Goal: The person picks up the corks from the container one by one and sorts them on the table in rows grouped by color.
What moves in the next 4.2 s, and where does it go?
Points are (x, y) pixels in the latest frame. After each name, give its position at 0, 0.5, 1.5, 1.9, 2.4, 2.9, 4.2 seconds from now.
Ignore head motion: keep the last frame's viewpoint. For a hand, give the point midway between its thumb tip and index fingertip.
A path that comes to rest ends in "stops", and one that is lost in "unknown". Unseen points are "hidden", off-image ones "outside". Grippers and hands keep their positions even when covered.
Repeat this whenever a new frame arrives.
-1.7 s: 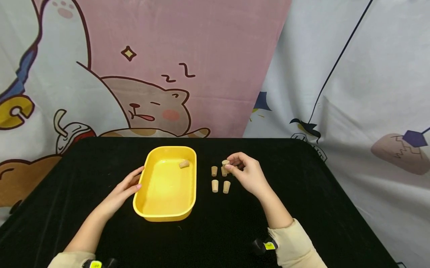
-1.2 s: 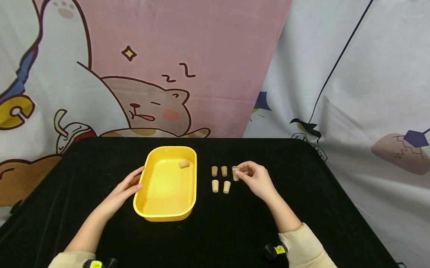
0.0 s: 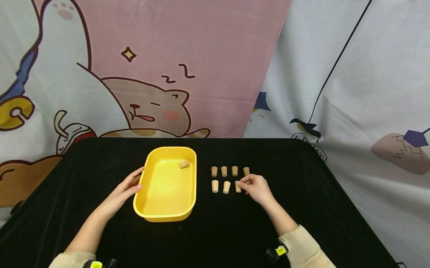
right hand: (243, 183) (243, 183) (210, 166) (195, 162) (187, 159) (186, 160) (184, 166)

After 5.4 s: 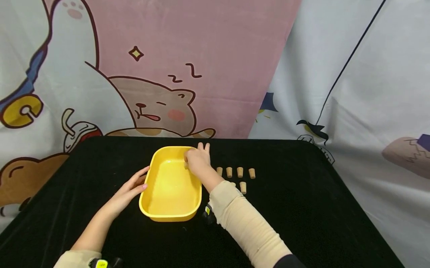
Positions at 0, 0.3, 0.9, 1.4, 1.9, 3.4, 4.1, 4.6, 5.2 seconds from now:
light tan cork: (187, 164) (186, 161) (187, 157) (188, 159) (193, 160) (226, 170) (245, 176) (255, 183) (255, 188)
right hand: (190, 163) (188, 160) (189, 157) (192, 159) (196, 161) (230, 168) (250, 174) (257, 181) (258, 185)

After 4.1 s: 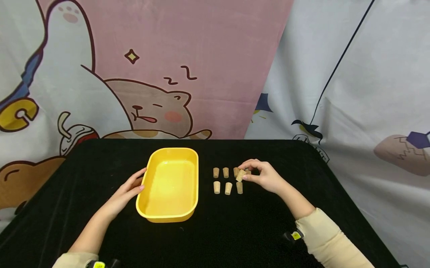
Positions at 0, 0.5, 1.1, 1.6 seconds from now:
light tan cork: (241, 176) (250, 183) (251, 187) (251, 187)
right hand: (246, 173) (253, 180) (254, 185) (254, 184)

